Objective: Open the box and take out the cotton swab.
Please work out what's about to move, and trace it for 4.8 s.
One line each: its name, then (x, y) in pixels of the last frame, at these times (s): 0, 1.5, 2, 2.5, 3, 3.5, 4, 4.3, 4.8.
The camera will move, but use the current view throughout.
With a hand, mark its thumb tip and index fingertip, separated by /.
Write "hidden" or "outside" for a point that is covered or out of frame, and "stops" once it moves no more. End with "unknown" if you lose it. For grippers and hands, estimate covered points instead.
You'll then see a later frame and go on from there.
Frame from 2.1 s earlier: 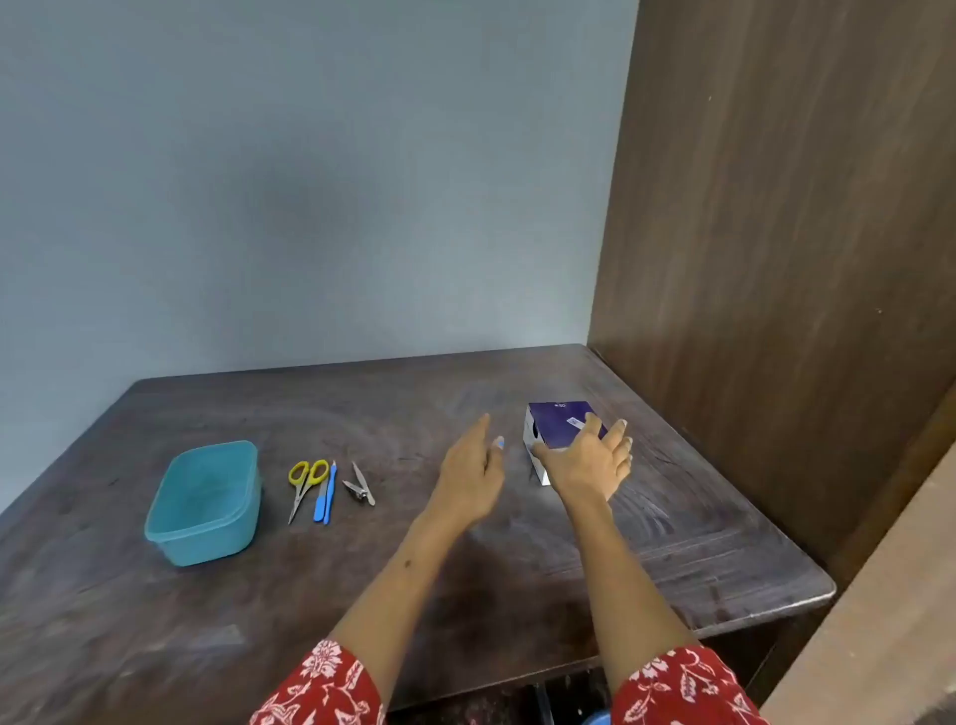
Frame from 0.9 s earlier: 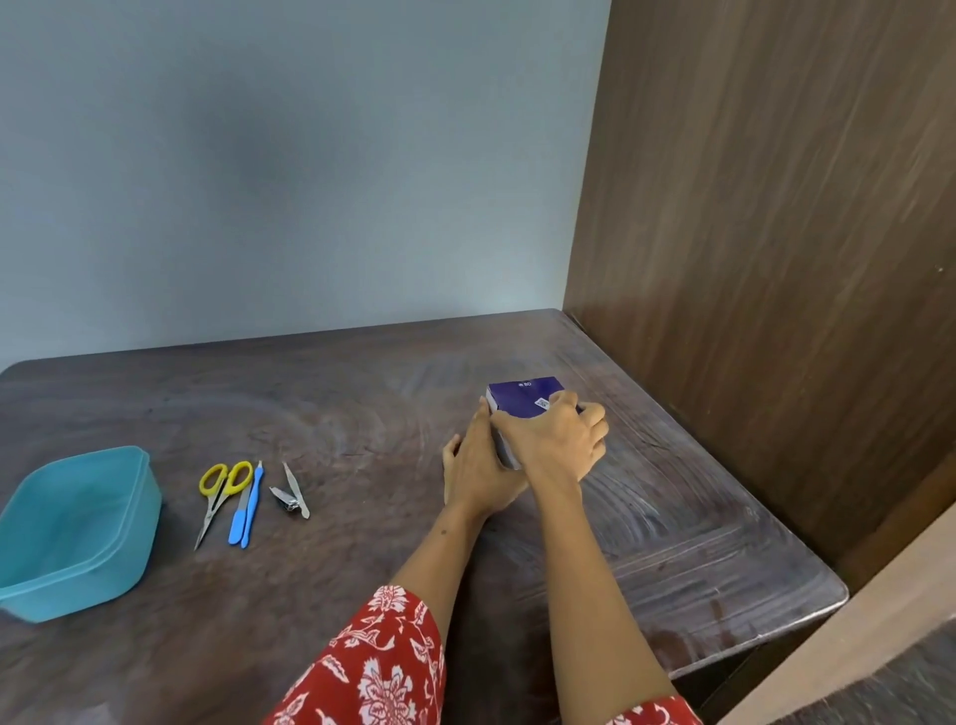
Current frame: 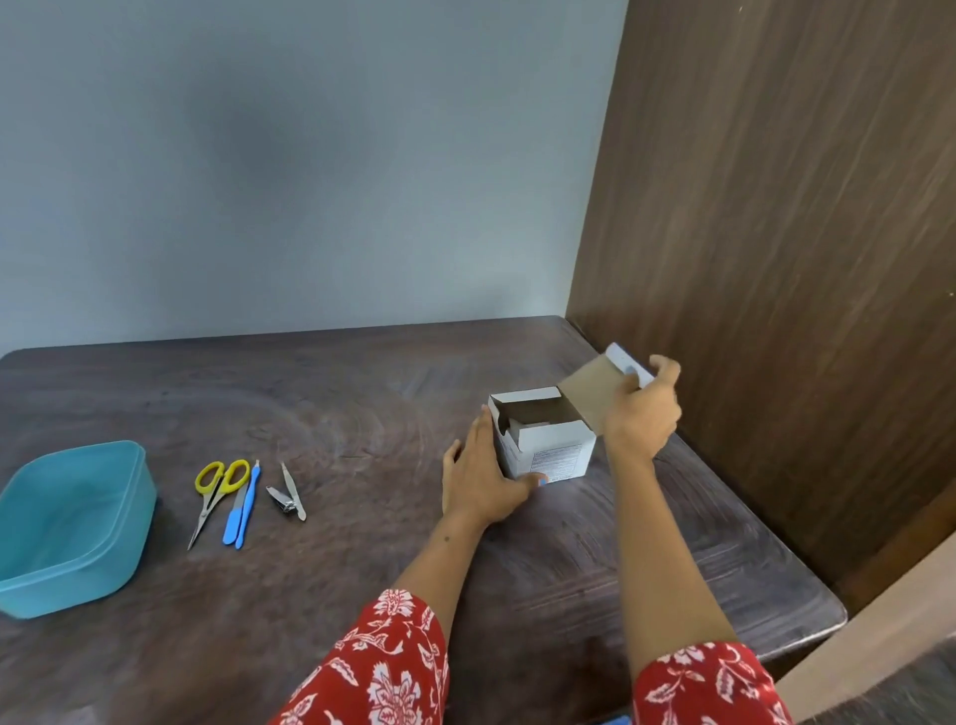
white cotton swab pad: hidden hidden (515, 406) (526, 406) (528, 385) (688, 376) (605, 395) (555, 406) (550, 413)
right hand: (637, 372)/(657, 361) (536, 420)/(542, 408) (533, 405)/(550, 391) (521, 401)/(533, 403) (533, 392)/(532, 387) (691, 374)/(673, 401) (565, 391)/(568, 370) (527, 429)/(525, 408) (521, 438)/(519, 423)

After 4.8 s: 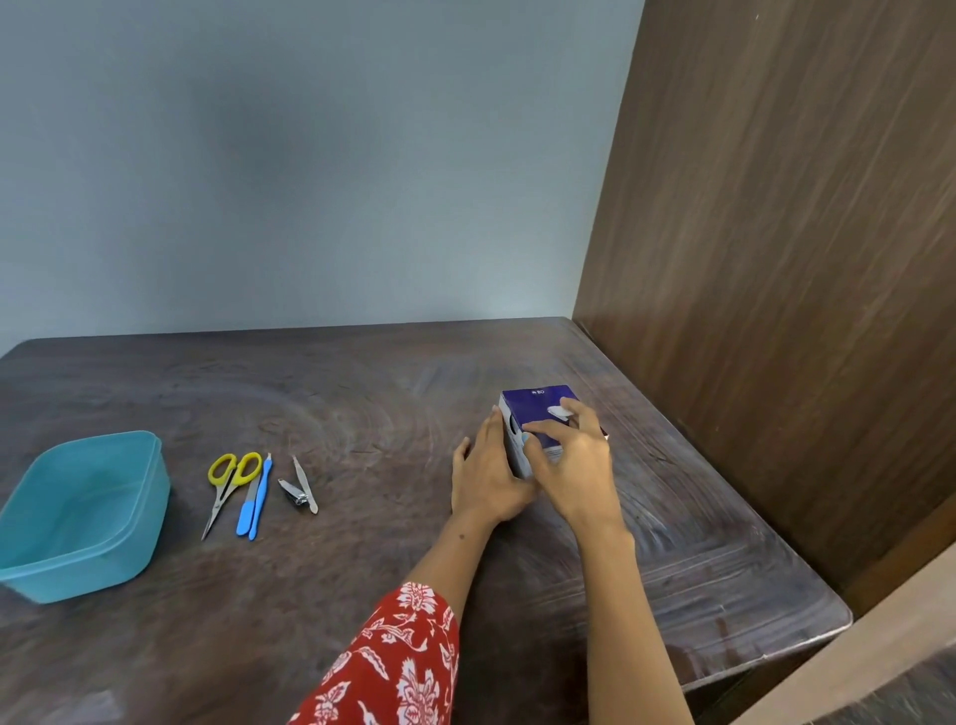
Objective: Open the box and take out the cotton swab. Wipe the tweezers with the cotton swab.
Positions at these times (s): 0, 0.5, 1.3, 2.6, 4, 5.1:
white cotton swab pad: (560, 413) (555, 380) (335, 458) (351, 433) (319, 428) (339, 419)
metal tweezers: (305, 484) (305, 484) (305, 484) hidden (330, 418) (344, 440)
left hand: (545, 464)/(507, 406) (540, 491)/(470, 415) (244, 520)/(256, 490) (319, 451)/(311, 415) (332, 455)/(332, 432) (342, 462)/(343, 450)
right hand: (531, 436)/(529, 421) (555, 407)/(551, 361) (347, 462)/(339, 442) (336, 445)/(348, 423) (323, 429)/(316, 426) (343, 421)/(346, 415)

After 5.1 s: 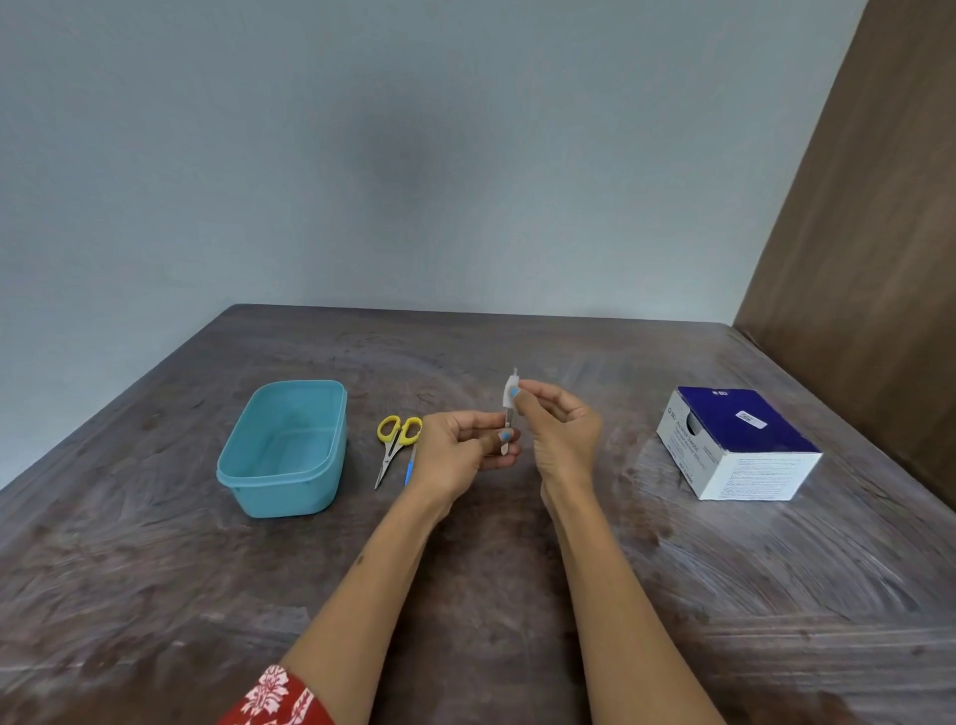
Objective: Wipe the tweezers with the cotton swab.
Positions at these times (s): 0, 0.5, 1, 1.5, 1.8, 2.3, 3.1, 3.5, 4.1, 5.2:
white cotton swab pad: (511, 390) (495, 406) (501, 398) (519, 384) (516, 387) (516, 384) (503, 397) (505, 390) (497, 399) (479, 421)
metal tweezers: (509, 414) (497, 402) (502, 402) (519, 409) (516, 409) (514, 409) (504, 397) (505, 397) (498, 386) (474, 406)
left hand: (507, 437)/(509, 424) (495, 432)/(501, 421) (505, 437)/(509, 421) (516, 440)/(517, 433) (514, 437)/(515, 429) (512, 439)/(514, 429) (504, 429)/(505, 421) (506, 428)/(508, 419) (502, 429)/(509, 429) (473, 398)/(479, 395)
right hand: (514, 393)/(519, 387) (500, 409)/(504, 402) (503, 403)/(508, 397) (515, 387)/(524, 380) (513, 391)/(525, 383) (513, 388)/(543, 375) (500, 399)/(531, 380) (503, 395)/(537, 372) (495, 402)/(524, 380) (473, 425)/(496, 406)

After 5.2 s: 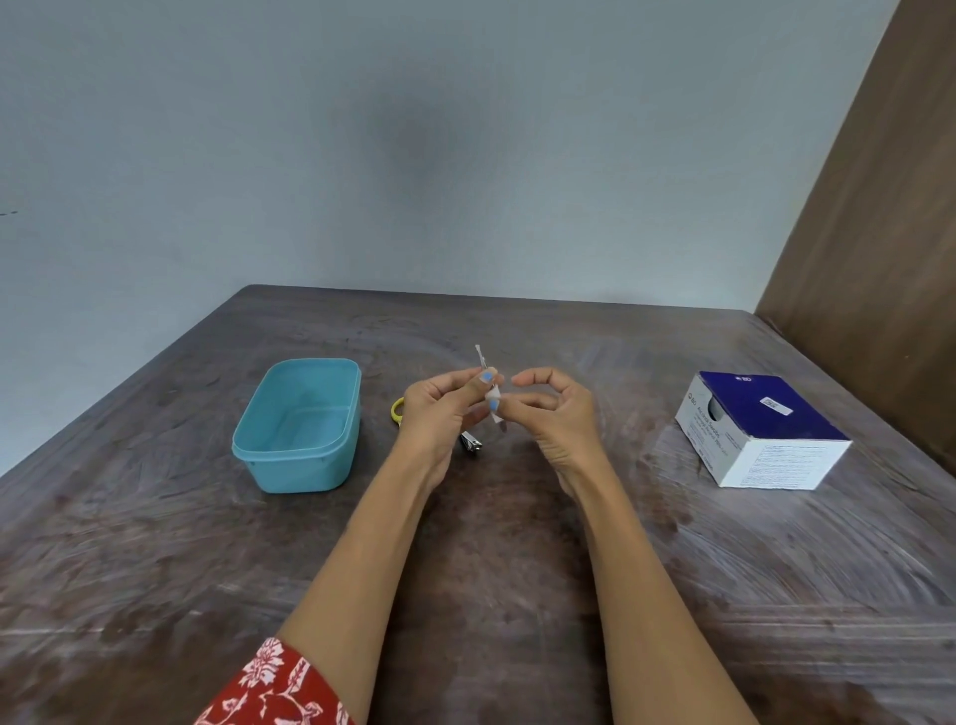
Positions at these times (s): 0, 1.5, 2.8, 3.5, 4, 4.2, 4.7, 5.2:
white cotton swab pad: (494, 401) (488, 414) (493, 411) (495, 426) (493, 431) (518, 406) (513, 381) (516, 380)
metal tweezers: (490, 386) (482, 392) (486, 378) (488, 382) (482, 377) (484, 377) (507, 387) (519, 394)
left hand: (489, 378)/(495, 375) (480, 379)/(491, 378) (483, 386)/(493, 381) (488, 387)/(492, 384) (479, 385)/(482, 382) (481, 387)/(485, 386) (508, 405)/(510, 396) (514, 415)/(515, 403)
right hand: (488, 405)/(513, 386) (483, 417)/(504, 395) (489, 410)/(517, 386) (504, 396)/(515, 393) (488, 425)/(502, 422) (516, 396)/(527, 401) (532, 380)/(534, 365) (516, 384)/(537, 373)

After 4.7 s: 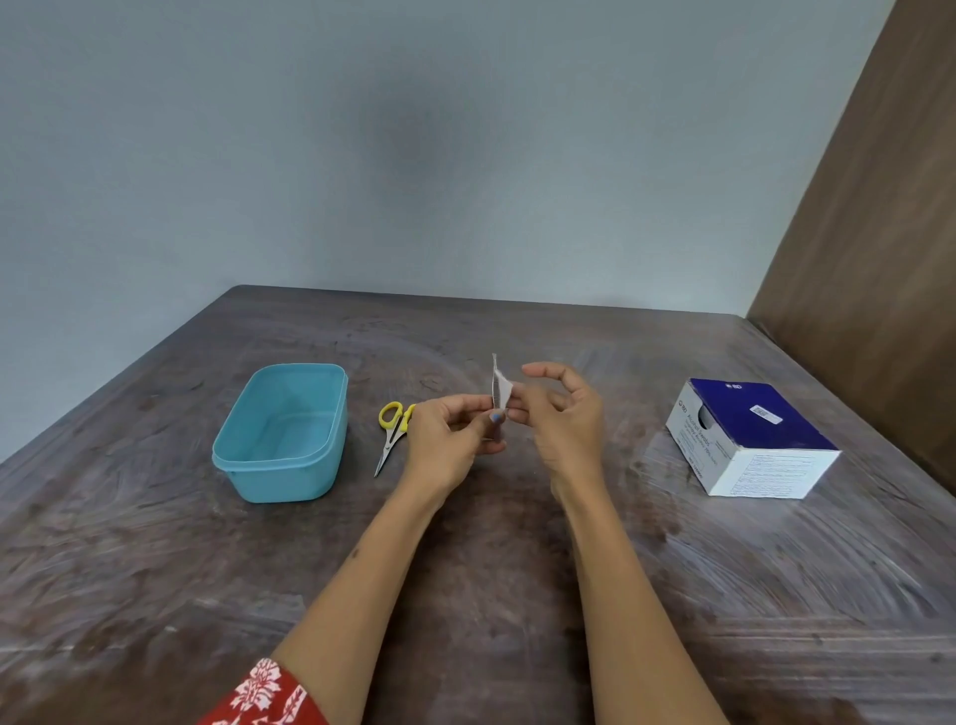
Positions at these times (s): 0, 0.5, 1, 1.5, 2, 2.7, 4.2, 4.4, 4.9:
white cotton swab pad: (502, 389) (505, 388) (511, 382) (512, 385) (519, 376) (526, 375) (499, 384) (494, 385) (518, 380)
metal tweezers: (496, 395) (508, 401) (511, 405) (514, 407) (516, 408) (508, 403) (496, 394) stops
left hand: (497, 413)/(499, 403) (503, 422)/(505, 411) (507, 426)/(507, 414) (511, 427)/(512, 414) (511, 427)/(516, 416) (499, 419)/(504, 407) (487, 402)/(490, 402) stops
right hand: (521, 388)/(523, 373) (505, 392)/(526, 381) (510, 386)/(538, 366) (513, 388)/(542, 365) (516, 377)/(532, 362) (522, 374)/(532, 366) (508, 384)/(506, 376) (508, 387)/(502, 377) (531, 386)/(525, 375)

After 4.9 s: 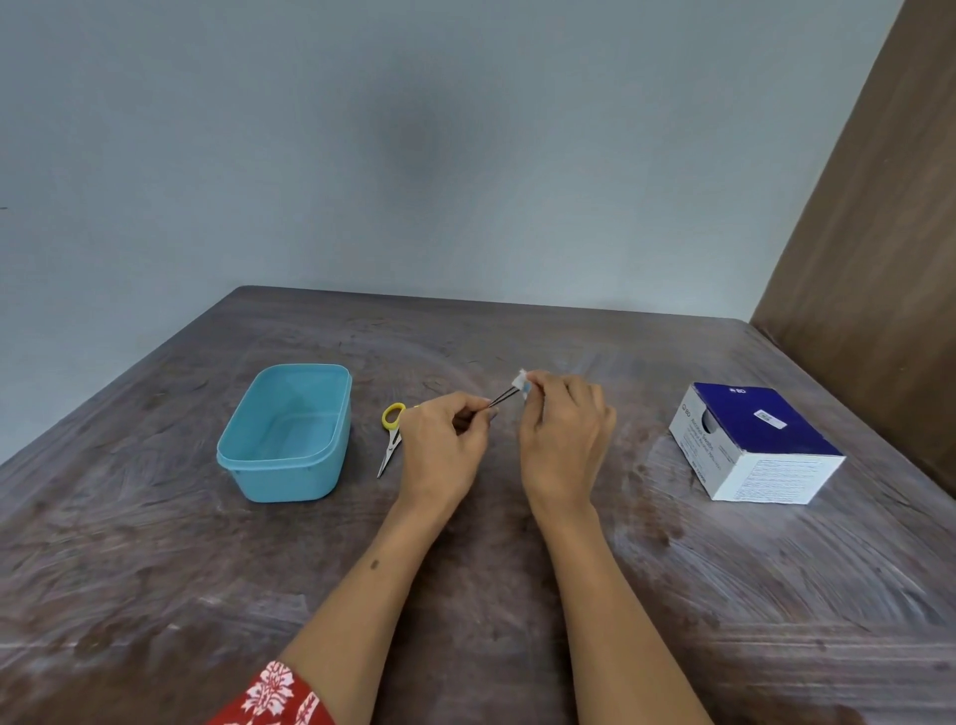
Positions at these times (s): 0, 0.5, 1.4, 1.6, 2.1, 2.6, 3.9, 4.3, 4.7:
white cotton swab pad: (521, 383) (501, 384) (519, 383) (517, 378) (511, 384) (520, 381) (472, 430) stops
metal tweezers: (500, 398) (496, 393) (509, 380) (508, 380) (513, 379) (520, 386) (475, 399) stops
left hand: (491, 405)/(492, 402) (484, 403)/(487, 401) (495, 403)/(498, 406) (497, 404)/(499, 406) (504, 408)/(506, 408) (511, 413)/(515, 417) (479, 385)/(486, 380) (478, 384)/(486, 379) (475, 378)/(480, 374)
right hand: (534, 388)/(529, 378) (518, 389)/(511, 377) (519, 393)/(524, 379) (515, 386)/(514, 375) (511, 381)/(508, 380) (518, 382)/(516, 379) (471, 424)/(466, 429) stops

